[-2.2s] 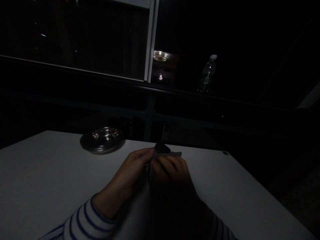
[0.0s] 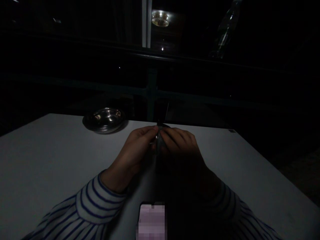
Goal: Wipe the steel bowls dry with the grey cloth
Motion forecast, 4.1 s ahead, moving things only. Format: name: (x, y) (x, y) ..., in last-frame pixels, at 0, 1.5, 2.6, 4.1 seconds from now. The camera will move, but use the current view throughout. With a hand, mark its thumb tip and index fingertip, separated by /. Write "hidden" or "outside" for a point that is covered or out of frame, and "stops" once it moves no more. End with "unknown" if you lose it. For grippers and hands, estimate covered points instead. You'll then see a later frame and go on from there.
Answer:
small steel bowl: (160, 137) (157, 138) (153, 137) (148, 137)
grey cloth: (161, 147) (159, 152) (155, 153) (154, 148)
left hand: (161, 127)/(167, 129) (160, 129)/(165, 129) (156, 127)/(160, 127) (150, 125)/(151, 127)
right hand: (162, 148)/(159, 134) (159, 153)/(155, 139) (154, 145)/(151, 131) (152, 150)/(145, 135)

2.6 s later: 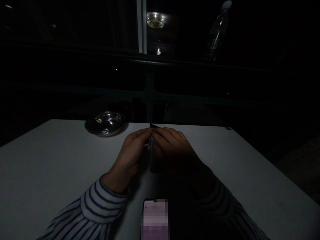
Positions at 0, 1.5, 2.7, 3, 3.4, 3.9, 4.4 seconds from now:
left hand: (155, 129)/(159, 129) (150, 127)/(151, 129) (151, 128)/(153, 130) (148, 126)/(148, 128) stops
right hand: (154, 145)/(151, 132) (152, 150)/(146, 137) (155, 146)/(150, 133) (152, 152)/(145, 140) (152, 150)/(146, 135) stops

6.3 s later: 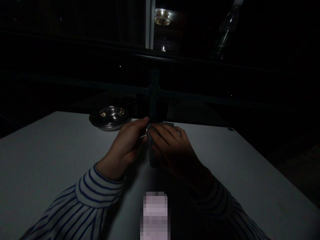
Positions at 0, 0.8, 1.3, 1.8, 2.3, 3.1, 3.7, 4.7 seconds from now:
grey cloth: (155, 142) (155, 144) (153, 145) (156, 136) (157, 135) (155, 146) (155, 144) (155, 147)
left hand: (152, 119)/(152, 122) (153, 119)/(154, 124) (153, 119)/(154, 123) (149, 118)/(148, 119) (147, 116)/(146, 117) (156, 120)/(158, 124) (152, 118)/(152, 121) (156, 122)/(158, 125)
right hand: (153, 145)/(148, 131) (154, 141)/(150, 132) (152, 143)/(149, 132) (154, 146)/(146, 136) (154, 148)/(146, 139) (156, 140)/(152, 129) (153, 145)/(149, 134) (156, 142)/(152, 131)

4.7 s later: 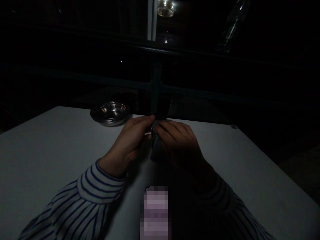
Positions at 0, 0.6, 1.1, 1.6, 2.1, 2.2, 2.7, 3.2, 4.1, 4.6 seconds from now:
grey cloth: (158, 143) (156, 140) (157, 140) (161, 139) (161, 133) (161, 133) (162, 133) (160, 143) stops
left hand: (159, 117)/(160, 121) (155, 116)/(157, 118) (154, 115)/(156, 117) (159, 117)/(164, 120) (154, 116)/(160, 121) (154, 114)/(158, 121) (156, 115)/(160, 123) (162, 120)/(168, 121) (160, 120)/(163, 122) (160, 119)/(164, 122)
right hand: (158, 138)/(154, 127) (156, 140)/(151, 131) (157, 142)/(151, 132) (165, 133)/(162, 121) (155, 144)/(149, 134) (155, 144)/(148, 135) (156, 145)/(149, 136) (164, 135)/(159, 125) (160, 138)/(156, 127) (160, 139)/(155, 129)

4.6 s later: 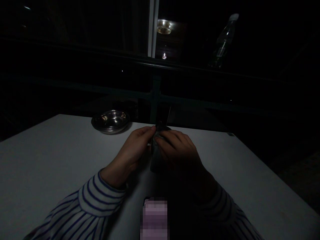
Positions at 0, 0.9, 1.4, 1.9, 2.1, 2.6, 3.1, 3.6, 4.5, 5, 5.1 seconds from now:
grey cloth: (158, 152) (158, 152) (159, 149) (159, 151) (161, 149) (159, 152) (163, 142) (158, 155) (159, 154) (161, 146) (160, 151)
left hand: (159, 128)/(163, 131) (160, 128)/(165, 130) (160, 127)/(164, 130) (156, 125)/(161, 128) (160, 127)/(166, 130) (158, 126)/(163, 132) (154, 123)/(158, 131) (161, 127)/(166, 133) (160, 127)/(164, 130) (160, 128)/(165, 131) (161, 129)/(167, 131)
right hand: (159, 147)/(155, 138) (160, 145)/(156, 135) (164, 143)/(161, 133) (159, 150)/(155, 142) (166, 141)/(163, 132) (161, 147)/(157, 138) (155, 157)/(149, 149) (161, 147)/(159, 136) (161, 148)/(158, 138) (159, 154)/(154, 144) (161, 151)/(157, 141)

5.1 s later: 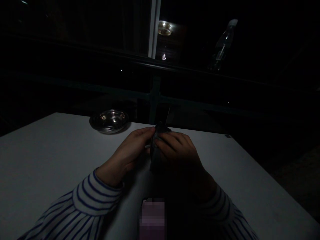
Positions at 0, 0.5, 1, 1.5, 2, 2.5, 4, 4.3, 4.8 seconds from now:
small steel bowl: (157, 139) (158, 143) (161, 145) (159, 142) (155, 140) (158, 142) (157, 144) (152, 142) (152, 136)
grey cloth: (158, 152) (160, 151) (167, 146) (160, 152) (160, 148) (164, 148) (163, 148) (158, 147) (168, 140)
left hand: (160, 130)/(165, 132) (163, 132)/(169, 133) (167, 136)/(174, 137) (163, 133)/(170, 134) (159, 129)/(164, 133) (162, 132)/(167, 137) (160, 130)/(165, 135) (157, 128)/(160, 134) (149, 124)/(151, 128)
right hand: (159, 151)/(155, 142) (161, 148)/(158, 139) (173, 139)/(169, 131) (165, 144)/(162, 133) (155, 154)/(151, 140) (169, 140)/(165, 131) (165, 143)/(162, 133) (153, 155)/(150, 141) (148, 160)/(140, 154)

